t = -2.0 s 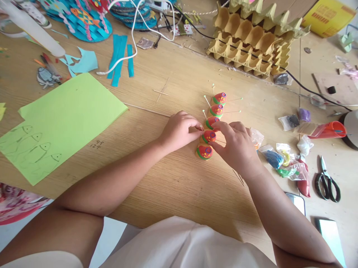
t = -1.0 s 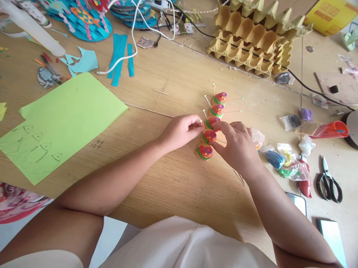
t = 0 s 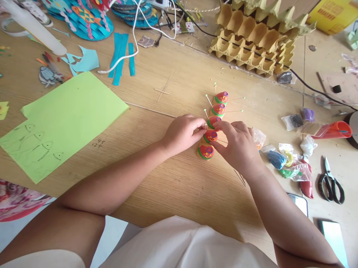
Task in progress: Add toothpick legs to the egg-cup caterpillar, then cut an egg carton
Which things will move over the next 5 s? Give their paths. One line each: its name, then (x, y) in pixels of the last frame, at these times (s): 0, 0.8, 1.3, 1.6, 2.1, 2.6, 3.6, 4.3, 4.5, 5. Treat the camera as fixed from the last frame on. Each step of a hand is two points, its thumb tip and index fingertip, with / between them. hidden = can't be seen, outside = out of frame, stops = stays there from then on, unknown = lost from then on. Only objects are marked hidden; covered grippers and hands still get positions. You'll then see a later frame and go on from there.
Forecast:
right hand: (214, 140)/(213, 126) (214, 141)/(213, 126) (215, 140)/(213, 125) (214, 140)/(214, 126) (214, 139)/(214, 128) (230, 134)/(232, 123) (210, 138)/(215, 136) stops

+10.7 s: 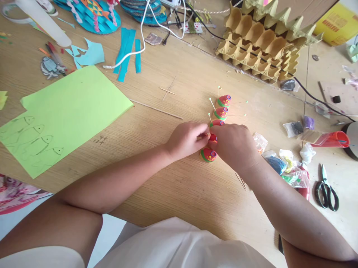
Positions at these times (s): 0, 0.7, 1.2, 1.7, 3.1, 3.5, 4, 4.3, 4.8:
left hand: (208, 136)/(205, 138) (209, 137)/(206, 141) (208, 137)/(206, 141) (207, 137)/(205, 140) (199, 136)/(197, 135) (206, 137)/(205, 135) (207, 139)/(203, 135) (202, 138)/(203, 129) (195, 139)/(197, 135)
right hand: (214, 138)/(217, 140) (213, 139)/(217, 141) (213, 139)/(217, 140) (212, 141)/(217, 140) (222, 147)/(222, 136) (218, 146)/(217, 138) (217, 145)/(218, 139) (223, 145)/(223, 137) (238, 172)/(232, 167)

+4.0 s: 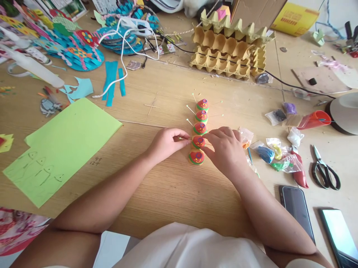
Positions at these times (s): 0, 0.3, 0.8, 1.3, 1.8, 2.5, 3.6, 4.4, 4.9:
toothpick leg with clay tip: (186, 139) (185, 139) (185, 140) (184, 139) (184, 140) (188, 135) (188, 140) (189, 146) (190, 143)
left hand: (192, 141)/(189, 139) (188, 141)/(187, 133) (183, 143)/(184, 140) (187, 140)/(186, 138) (188, 141)/(189, 140) (195, 140)/(194, 139) stops
right hand: (202, 145)/(203, 140) (206, 145)/(205, 137) (224, 167)/(219, 163) (214, 150)/(210, 149) (210, 149)/(203, 150) (207, 146)/(206, 148) stops

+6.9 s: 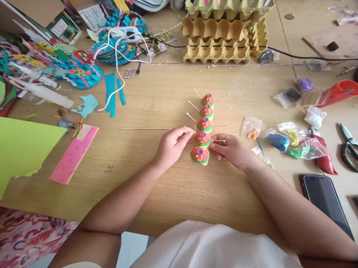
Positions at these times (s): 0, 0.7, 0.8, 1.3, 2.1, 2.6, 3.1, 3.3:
left hand: (192, 133)/(195, 135) (193, 135)/(195, 138) (193, 135)/(195, 138) (193, 135)/(194, 138) (195, 139)/(196, 136) (193, 139)/(195, 136) (195, 137)/(196, 133) (194, 136)/(195, 133)
right hand: (208, 144)/(209, 146) (207, 145)/(209, 147) (207, 145)/(209, 146) (207, 145)/(209, 146) (212, 143)/(210, 145) (213, 143)/(212, 137) stops

